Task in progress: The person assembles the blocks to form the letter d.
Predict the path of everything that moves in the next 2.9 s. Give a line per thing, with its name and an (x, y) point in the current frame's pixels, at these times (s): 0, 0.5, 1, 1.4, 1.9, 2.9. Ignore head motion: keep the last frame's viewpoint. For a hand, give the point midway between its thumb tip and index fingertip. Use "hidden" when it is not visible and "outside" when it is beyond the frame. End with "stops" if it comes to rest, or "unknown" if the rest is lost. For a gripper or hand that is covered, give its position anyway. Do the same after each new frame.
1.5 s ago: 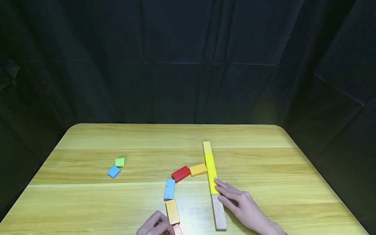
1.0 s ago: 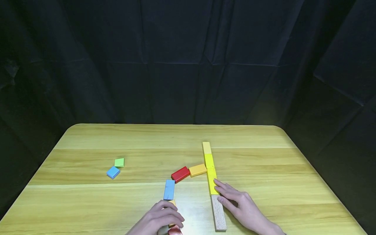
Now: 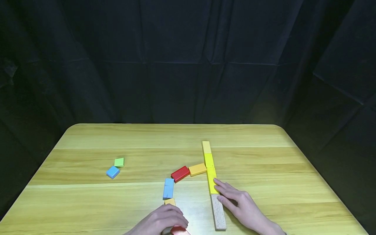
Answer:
left hand: (192, 226) (192, 225) (193, 225) (193, 224) (193, 224) (172, 184)

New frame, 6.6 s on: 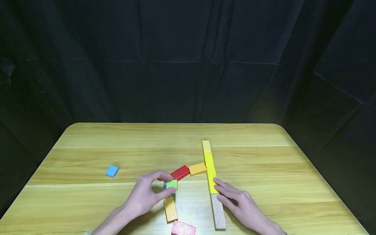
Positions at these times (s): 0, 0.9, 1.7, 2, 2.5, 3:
green square block: hidden (199, 219) (202, 230) stops

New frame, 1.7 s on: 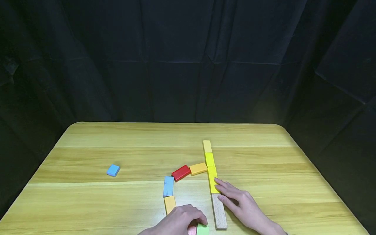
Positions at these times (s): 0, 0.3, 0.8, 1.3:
left hand: (207, 220) (210, 224) (209, 223) (191, 196)

